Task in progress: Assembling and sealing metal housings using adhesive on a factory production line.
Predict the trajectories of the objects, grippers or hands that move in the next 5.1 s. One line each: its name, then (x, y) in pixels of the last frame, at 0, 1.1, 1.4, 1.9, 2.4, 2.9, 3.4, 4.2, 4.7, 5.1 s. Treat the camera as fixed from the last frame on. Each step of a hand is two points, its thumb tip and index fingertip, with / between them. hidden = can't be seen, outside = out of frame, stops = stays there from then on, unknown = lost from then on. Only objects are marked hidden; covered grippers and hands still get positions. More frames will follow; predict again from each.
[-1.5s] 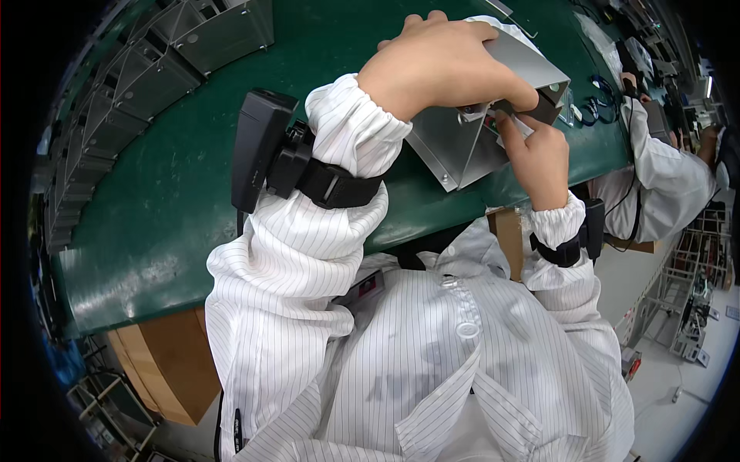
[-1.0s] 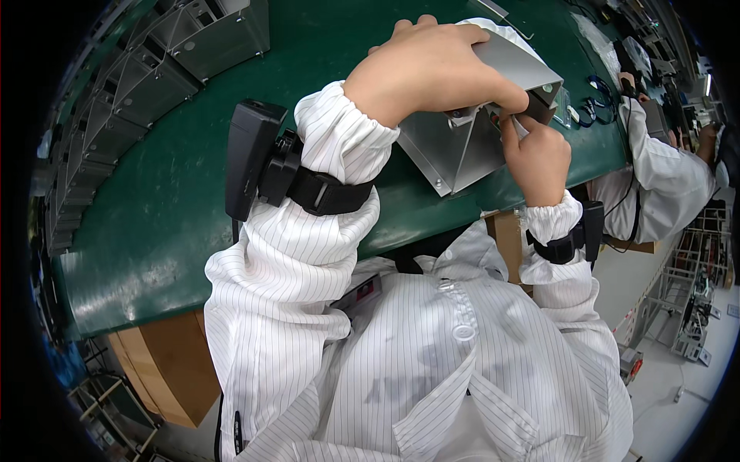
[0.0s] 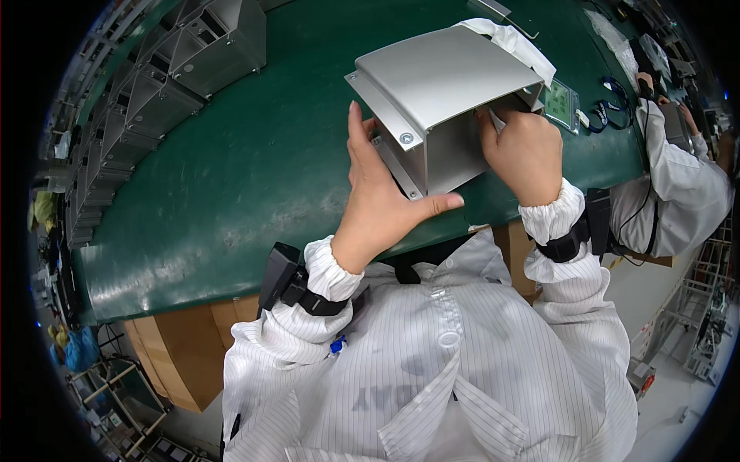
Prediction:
gray metal housing: (445, 106) (493, 102) (484, 101) (479, 99) (486, 99) (502, 104) (513, 105) (501, 106) (486, 113) (486, 108)
adhesive tube with nozzle: (495, 119) (453, 155) (452, 149) (455, 149) (460, 151) (464, 153) (470, 154) (480, 147) (487, 136) (491, 131)
left hand: (457, 207)/(351, 109) (493, 142)/(435, 22) (502, 157)/(442, 13) (497, 152)/(433, 13) (517, 158)/(447, 18) (533, 162)/(474, 28) (531, 152)/(465, 30) (538, 148)/(469, 29) (487, 137)/(507, 118) (526, 108)/(475, 41)
right hand: (486, 114)/(497, 122) (442, 156)/(460, 152) (446, 152)/(461, 144) (448, 149)/(462, 140) (451, 151)/(466, 141) (456, 153)/(462, 142) (463, 151)/(474, 154) (471, 143)/(487, 153) (482, 131)/(496, 142) (480, 127)/(492, 132)

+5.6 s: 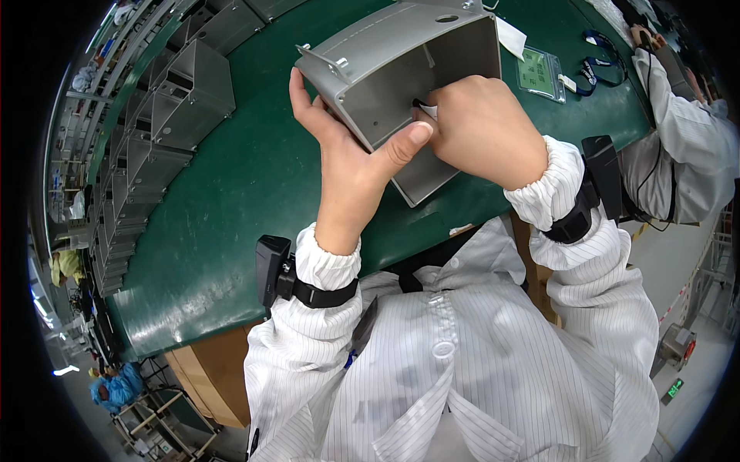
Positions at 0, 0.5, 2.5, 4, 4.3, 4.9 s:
gray metal housing: (407, 95) (399, 113) (407, 140) (412, 138) (414, 140) (401, 146)
adhesive tube with nozzle: (428, 111) (397, 143) hidden (412, 133) (412, 135) (405, 132)
left hand: (433, 125)/(296, 71) (478, 113)/(357, 7) (527, 145)/(416, 15) (552, 129)/(424, 10) (533, 129)/(421, 16) (531, 139)/(415, 20)
right hand: (430, 116)/(449, 122) (389, 144)/(415, 150) (388, 131)/(400, 127) (400, 123)/(413, 121) stops

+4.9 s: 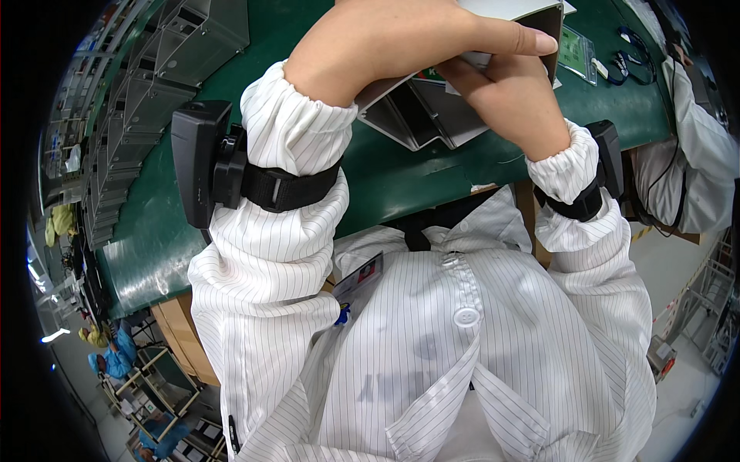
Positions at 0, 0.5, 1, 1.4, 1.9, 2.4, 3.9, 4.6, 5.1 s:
gray metal housing: (451, 75) (441, 71) (433, 73) (446, 71) (438, 67) (431, 66) (407, 76) (422, 62) (445, 51)
adhesive tube with nozzle: (442, 75) (439, 72) (437, 71) (434, 71) (427, 68) (427, 65) (431, 64) (448, 94) (539, 148)
left hand: (596, 89)/outside (596, 84)/outside (509, 36)/outside (596, 97)/outside (518, 16)/outside (545, 7)/outside (569, 75)/outside (509, 9)/outside (449, 21)/outside
right hand: (439, 62)/(448, 66) (445, 62)/(450, 61) (440, 59)/(453, 68) (438, 60)/(457, 78) (433, 61)/(441, 66) (430, 50)/(438, 38) (437, 54)/(438, 48) (466, 75)/(474, 90) (529, 145)/(545, 113)

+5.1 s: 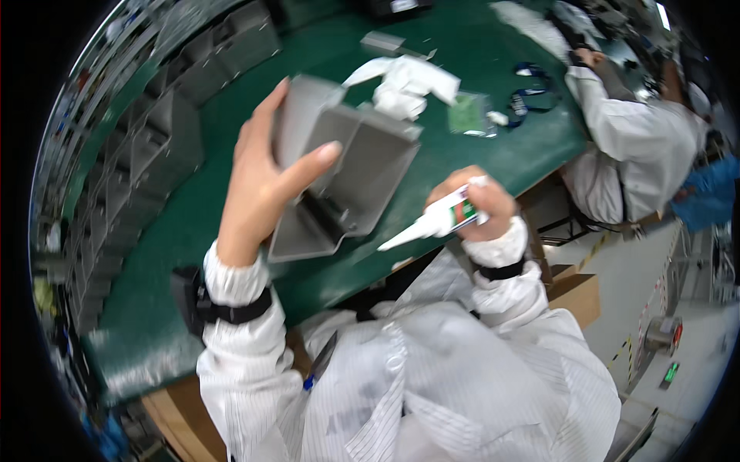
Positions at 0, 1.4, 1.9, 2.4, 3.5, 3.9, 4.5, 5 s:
gray metal housing: (339, 171) (252, 187) (252, 187) (252, 187) (228, 99) (229, 96) (218, 101) (218, 101)
adhesive tube with nozzle: (445, 217) (453, 173) (486, 163) (488, 159) (454, 170) (463, 164) (481, 150) (452, 124)
left hand: (332, 151)/(284, 89) (208, 247)/(232, 226) (226, 287)/(225, 256) (136, 249)/(130, 233) (219, 135)/(200, 128) (212, 127)/(191, 121) (317, 100)/(312, 98) (379, 114)/(369, 116)
right hand: (438, 216)/(441, 187) (468, 164)/(464, 192) (497, 157)/(491, 191) (497, 157)/(488, 181) (470, 162)/(466, 194) (479, 156)/(474, 187) (504, 149)/(495, 172) (463, 116)/(461, 132)

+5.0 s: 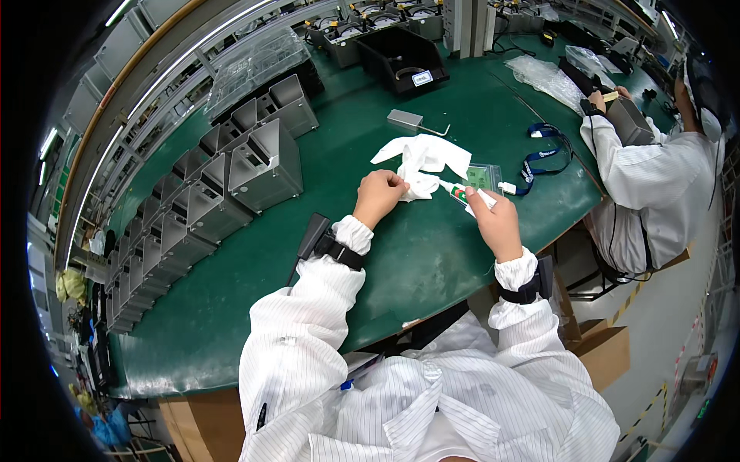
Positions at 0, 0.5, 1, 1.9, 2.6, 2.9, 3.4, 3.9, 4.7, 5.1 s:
adhesive tube with nozzle: (465, 195) (425, 198) (391, 231) (404, 226) (392, 233) (389, 234) (393, 233) (405, 231) stops
crumpled white wiping cloth: (417, 184) (400, 187) (370, 215) (374, 224) (365, 232) (363, 229) (366, 225) (373, 226) (368, 224) (360, 227)
left hand: (405, 186)/(397, 186) (394, 194)/(389, 198) (367, 233)/(365, 223) (370, 234)/(368, 228) (360, 218)/(354, 224) (357, 219)/(353, 224) (361, 217)/(356, 220) (368, 214)/(370, 218) (366, 210)/(369, 201) (359, 209)/(356, 195)
right hand: (472, 188)/(474, 202) (420, 194)/(432, 202) (388, 231)/(403, 241) (403, 217)/(402, 232) (393, 231)/(402, 241) (393, 234)/(401, 241) (396, 234)/(409, 243) (401, 231)/(416, 238) (401, 235)/(420, 242) (407, 230)/(420, 248)

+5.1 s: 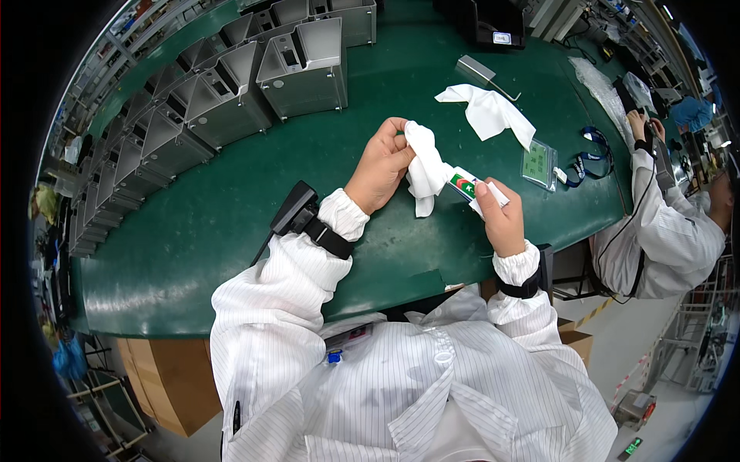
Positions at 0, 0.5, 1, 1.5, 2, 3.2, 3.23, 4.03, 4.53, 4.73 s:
adhesive tube with nozzle: (472, 188) (495, 195) (481, 198) (468, 207) (480, 208) (490, 213) (490, 214) (482, 204) (490, 213) (492, 211)
crumpled white wiping cloth: (424, 166) (433, 164) (437, 168) (437, 174) (442, 177) (451, 180) (450, 180) (453, 168) stops
left hand: (420, 145)/(419, 129) (423, 148)/(428, 128) (433, 155)/(441, 141) (431, 150)/(441, 144) (441, 158)/(450, 149) (448, 160)/(457, 145) (448, 161)/(457, 145) (447, 161)/(453, 151) (445, 158)/(456, 145) (445, 159)/(455, 143)
right hand: (478, 186)/(479, 207) (521, 193)/(509, 228) (496, 192)/(495, 228) (486, 197)/(475, 224) (494, 199)/(485, 234) (510, 205)/(495, 241) (510, 204)/(495, 241) (508, 202)/(489, 230) (509, 205)/(493, 234) (506, 203)/(501, 243)

